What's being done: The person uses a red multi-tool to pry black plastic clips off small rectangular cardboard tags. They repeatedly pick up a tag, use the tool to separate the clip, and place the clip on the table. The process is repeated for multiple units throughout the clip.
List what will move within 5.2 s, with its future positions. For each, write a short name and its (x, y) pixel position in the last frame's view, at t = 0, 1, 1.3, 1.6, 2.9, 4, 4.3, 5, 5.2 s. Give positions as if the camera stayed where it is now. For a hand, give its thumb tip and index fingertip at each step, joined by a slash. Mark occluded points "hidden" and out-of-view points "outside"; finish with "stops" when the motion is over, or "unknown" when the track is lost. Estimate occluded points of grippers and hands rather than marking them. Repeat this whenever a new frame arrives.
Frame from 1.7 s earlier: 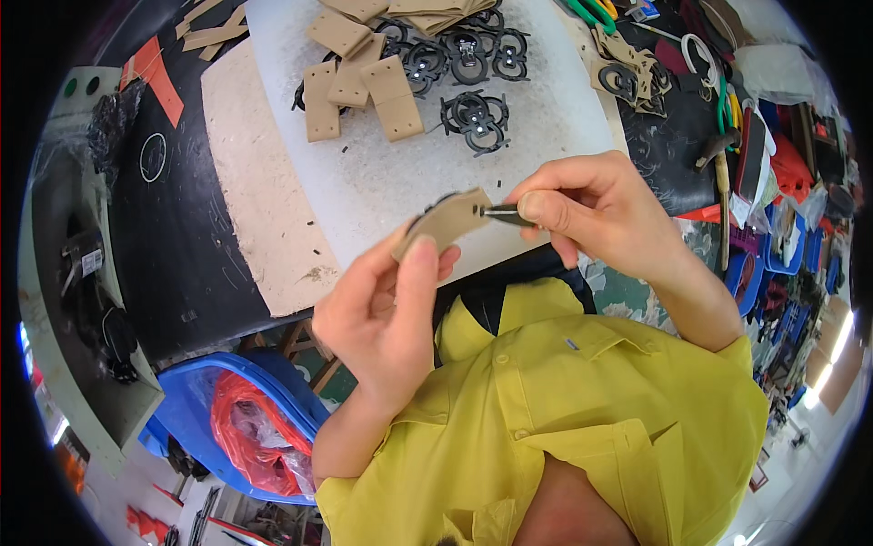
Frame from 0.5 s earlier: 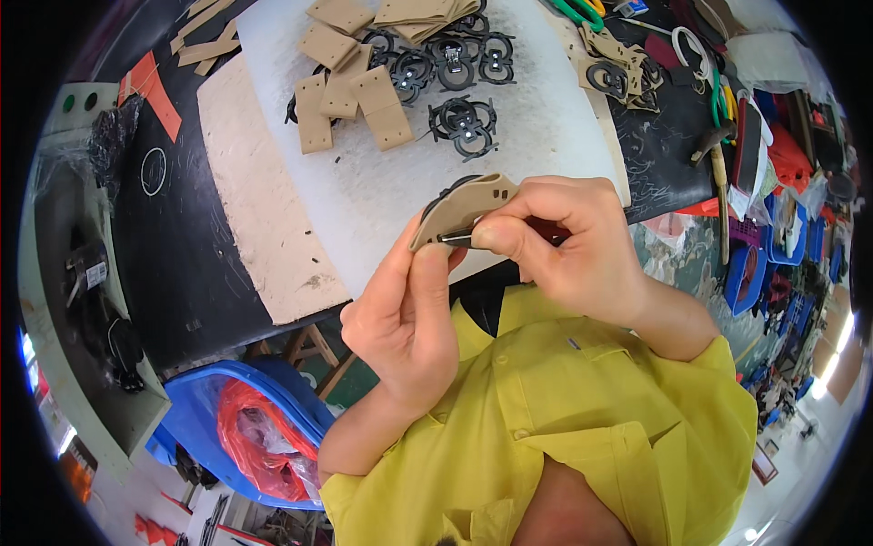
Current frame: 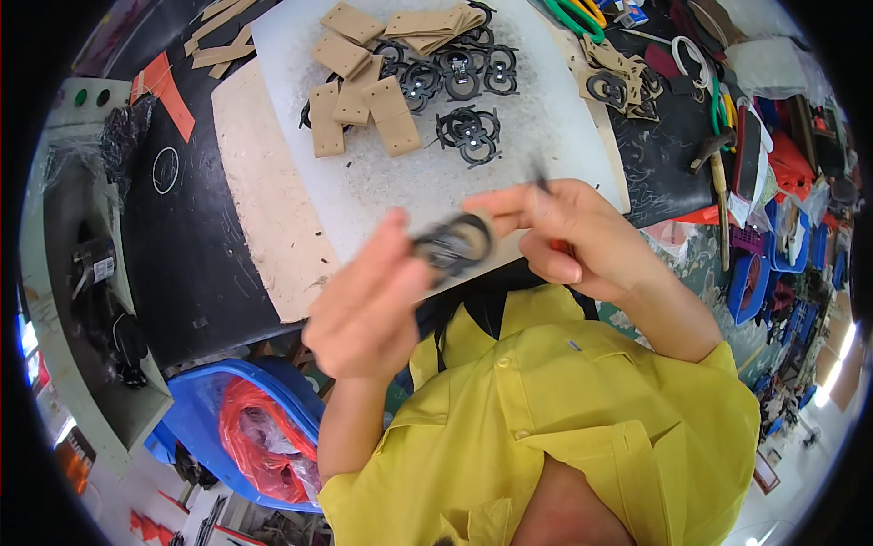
red-handled thread snips: (551, 212) (668, 66) (545, 161) (546, 169) (509, 270) (543, 253) (553, 197) (541, 249) (548, 234)
tan tag with attached black clip: (457, 246) (631, 72) hidden hidden hidden hidden hidden hidden hidden
black double-ring clip: (472, 135) (478, 133) (462, 175) (457, 197) (438, 224) (435, 247) (458, 232) (479, 256) (481, 246)
tan rectangular tag: (326, 120) (326, 120) (326, 120) (326, 120) (326, 120) (436, 197) (451, 204) (462, 239) (473, 236)
left hand: (411, 262)/(417, 242) (464, 139)/(455, 111) (444, 169)/(421, 158) (446, 194)/(424, 176) (432, 219)/(414, 199) (376, 215)/(384, 177) (405, 244)/(410, 202) (437, 246)/(445, 223) (465, 268)/(457, 225)
right hand: (512, 217)/(482, 225) (642, 59)/(640, 51) (495, 184)/(493, 164) (487, 191)/(490, 175) (491, 245)/(487, 213) (473, 256)/(461, 234) (483, 230)/(476, 215) (483, 264)/(500, 233) (484, 248)/(498, 213)

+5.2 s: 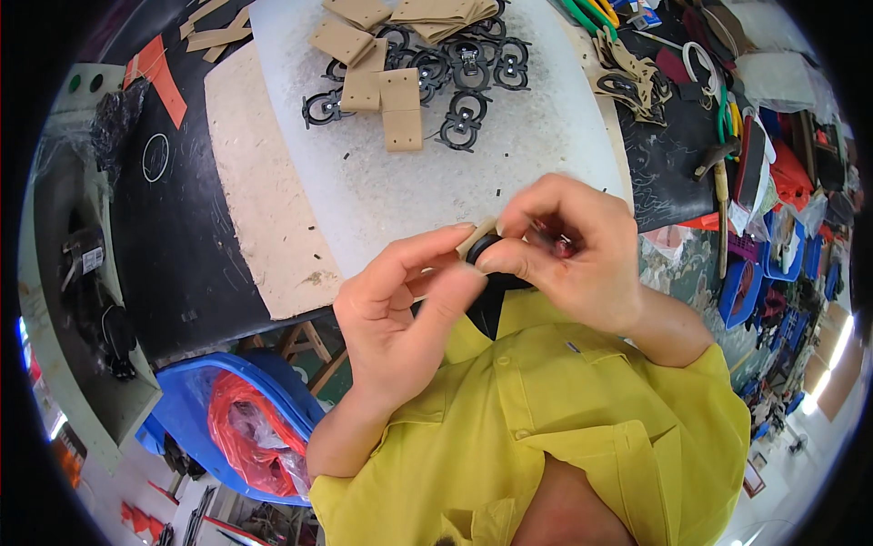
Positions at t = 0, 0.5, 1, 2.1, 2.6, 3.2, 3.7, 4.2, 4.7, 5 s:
red-handled thread snips: (554, 240) (538, 193) (553, 204) (544, 207) (520, 232) (521, 234) (532, 211) (492, 250) (536, 186) (549, 208)
black double-ring clip: (484, 250) (464, 231) (454, 197) (454, 217) hidden hidden hidden hidden (449, 182) (448, 186)
tan rectangular tag: (476, 239) (460, 224) (454, 219) (447, 242) (480, 269) (449, 268) (439, 235) (477, 232) (454, 203) (425, 214)
left hand: (467, 272)/(459, 226) (454, 254)/(428, 195) (420, 244)/(412, 202) (459, 250)/(432, 211) (474, 261)/(469, 242) (443, 253)/(442, 234) (431, 226)/(423, 212) (457, 231)/(452, 222) (439, 235)/(420, 207) (392, 220)/(404, 203)
right hand: (486, 251)/(502, 215) (483, 219)/(484, 207) (497, 216)/(487, 192) (490, 215)/(488, 208) (502, 233)/(496, 219) (533, 242)/(517, 222) (519, 240)/(506, 208) (510, 271)/(500, 249) (489, 210)/(474, 180) (523, 236)/(511, 179)

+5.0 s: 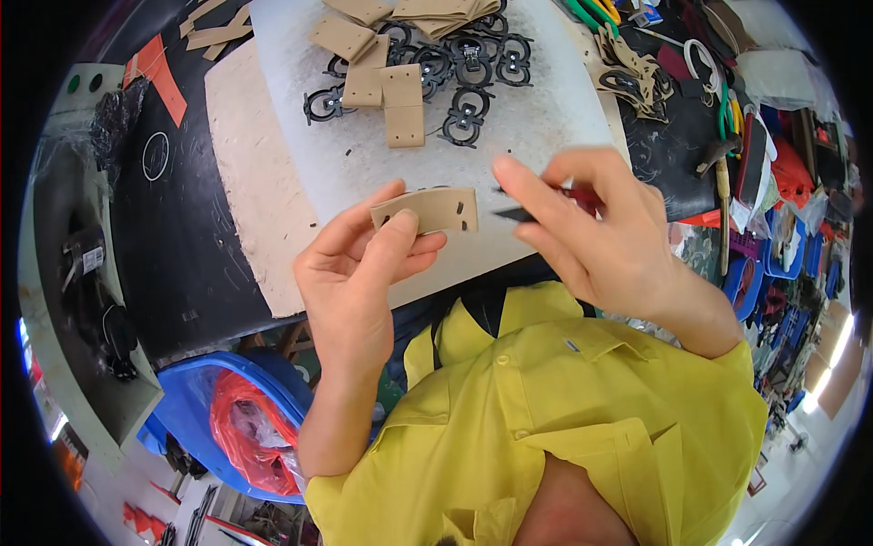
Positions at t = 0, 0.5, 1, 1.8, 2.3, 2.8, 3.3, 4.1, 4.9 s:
red-handled thread snips: (552, 203) (509, 220) (500, 228) (536, 225) (599, 173) (578, 201) (622, 164) (581, 163) (540, 244)
black double-ring clip: (451, 182) (452, 189) (462, 187) (479, 184) (511, 227) (467, 236) (540, 186) (623, 84) (623, 84)
tan rectangular tag: (428, 210) (446, 209) (454, 181) (481, 202) (499, 234) (467, 235) (544, 184) (626, 81) (626, 81)
black double-ring clip: (465, 116) (465, 116) (465, 116) (465, 116) (465, 116) (465, 116) (465, 116) (474, 176) (502, 225)
left hand: (395, 216)/(407, 199) (413, 229)/(420, 204) (403, 216)/(440, 186) (455, 245)/(434, 200) (441, 227)/(446, 189) (398, 216)/(430, 206) (490, 163)/(490, 158) (476, 171)/(463, 149) (491, 219)/(484, 190)
right hand: (527, 231)/(514, 174) (544, 231)/(529, 209) (507, 235)/(491, 210) (512, 229)/(514, 228) (537, 199)/(518, 207) (513, 221)/(499, 229) (593, 137)/(582, 169) (527, 177)/(525, 157) (525, 201)/(520, 168)

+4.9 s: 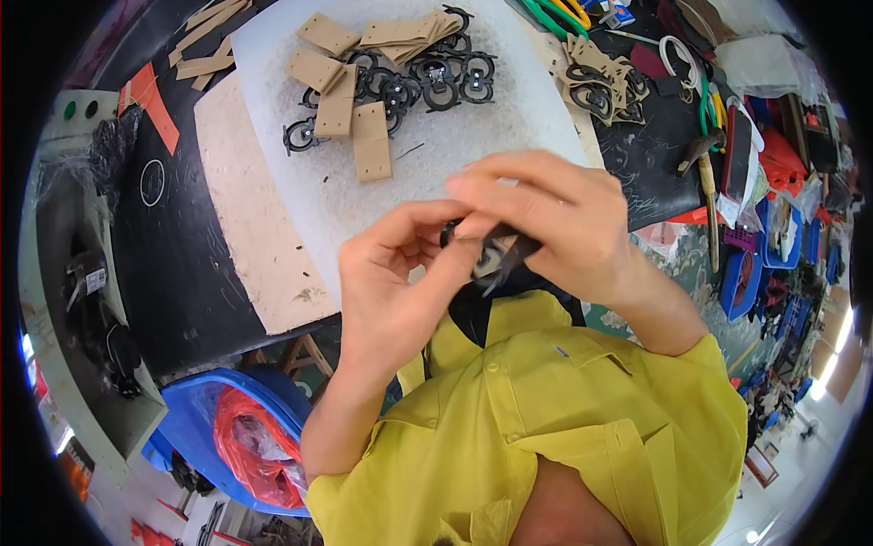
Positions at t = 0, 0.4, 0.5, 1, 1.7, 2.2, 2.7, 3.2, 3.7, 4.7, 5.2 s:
red-handled thread snips: (505, 257) (546, 200) (549, 238) (502, 294) (533, 249) (565, 195) (551, 264) (540, 212) (530, 213) (517, 266) (538, 232)
black double-ring clip: (471, 240) (445, 230) (443, 232) (444, 229) (423, 253) (466, 239) (477, 264) (463, 254) (450, 236) hidden hidden
tan rectangular tag: (371, 141) (371, 141) (371, 141) (371, 141) (419, 195) (456, 215) (463, 244) (459, 244) (445, 226) (407, 240) (455, 273)
left hand: (458, 236)/(452, 208) (431, 232)/(413, 211) (429, 232)/(413, 212) (440, 236)/(423, 210) (359, 213)/(379, 188) (428, 271)/(407, 216) (435, 240)/(452, 229) (449, 262)/(437, 216) (444, 254)/(411, 188) (401, 240)/(390, 213) (452, 266)/(449, 243)
right hand: (490, 216)/(479, 186) (480, 237)/(483, 212) (479, 242)/(483, 214) (494, 248)/(482, 230) (454, 262)/(447, 236) (484, 236)/(484, 215) (484, 265)/(496, 239) (478, 254)/(485, 245) (473, 254)/(478, 245) (457, 271)/(452, 247) (472, 238)/(482, 235)

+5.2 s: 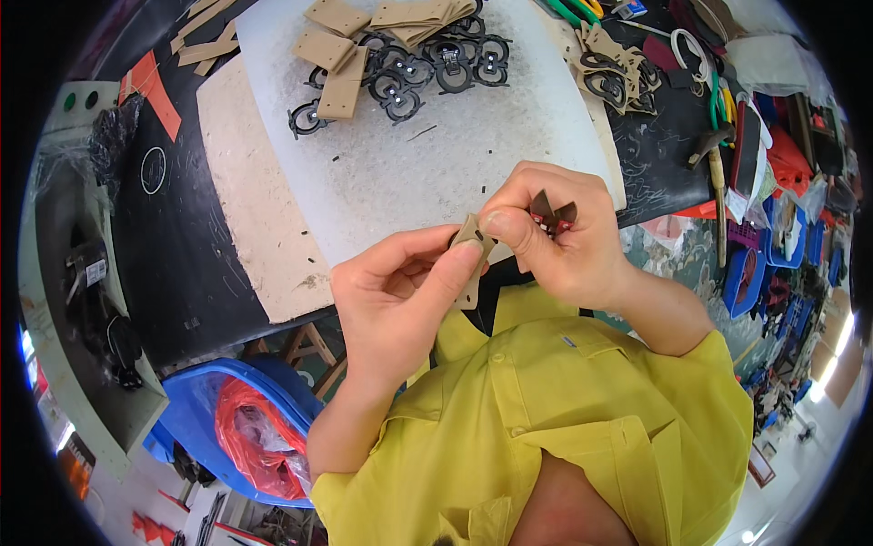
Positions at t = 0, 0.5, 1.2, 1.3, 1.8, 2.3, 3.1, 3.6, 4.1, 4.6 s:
red-handled thread snips: (554, 218) (517, 222) (491, 254) (492, 256) (546, 193) (533, 252) (528, 229) (507, 208) (475, 235) (549, 214)
black double-ring clip: hidden hidden hidden hidden hidden (457, 229) hidden hidden (468, 200) (464, 193)
tan rectangular tag: (468, 259) (445, 258) (448, 231) (454, 231) (431, 199) (466, 232) (458, 249) (433, 211) (466, 214) (468, 207)
left hand: (465, 253)/(461, 229) (438, 244)/(440, 231) (435, 222)/(436, 203) (442, 221)/(443, 203) (413, 210)/(414, 191) (463, 255)/(453, 214) (444, 248)/(447, 231) (410, 214)/(410, 180) (436, 234)/(431, 189) (442, 235)/(433, 190)
right hand: (486, 223)/(495, 221) (517, 239)/(504, 214) (495, 270)/(486, 249) (494, 272)/(489, 255) (484, 232)/(477, 216) (512, 213)/(502, 205) (550, 236)/(520, 217) (521, 217)/(507, 187) (507, 243)/(500, 232) (526, 210)/(501, 176)

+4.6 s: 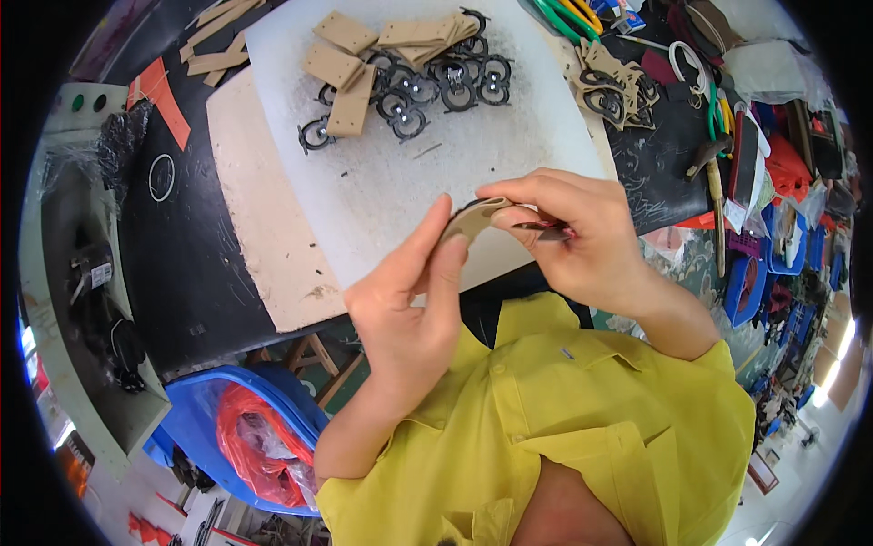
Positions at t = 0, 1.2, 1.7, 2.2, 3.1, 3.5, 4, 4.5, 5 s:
red-handled thread snips: (550, 229) (567, 130) (534, 278) (554, 209) (561, 235) (581, 200) (536, 245) (533, 184) (534, 254)
black double-ring clip: (468, 207) (603, 102) stops
tan rectangular tag: (472, 221) (605, 100) stops
black double-ring clip: (494, 79) (491, 153) (455, 229) (451, 230) (494, 173) (499, 154) (424, 250) (459, 228) (462, 262)
tan rectangular tag: (333, 66) (333, 66) (333, 66) (333, 66) (333, 66) (342, 75) (428, 200) (457, 208) (451, 243)
tan rectangular tag: hidden hidden hidden hidden hidden (353, 86) (425, 177) (419, 208) (410, 170)
left hand: (447, 248)/(439, 206) (475, 176)/(457, 138) (439, 224)/(436, 205) (457, 237)/(441, 201) (374, 143)/(356, 117) (313, 59)/(299, 45) (371, 214)/(381, 180) (427, 256)/(426, 227) (420, 245)/(437, 226)
right hand: (527, 225)/(504, 193) (520, 136)/(509, 128) (499, 243)/(502, 217) (495, 225)/(497, 202) (525, 200)/(512, 173) (531, 181)/(520, 156) (466, 252)/(453, 236) (476, 218)/(473, 198) (478, 260)/(483, 241)

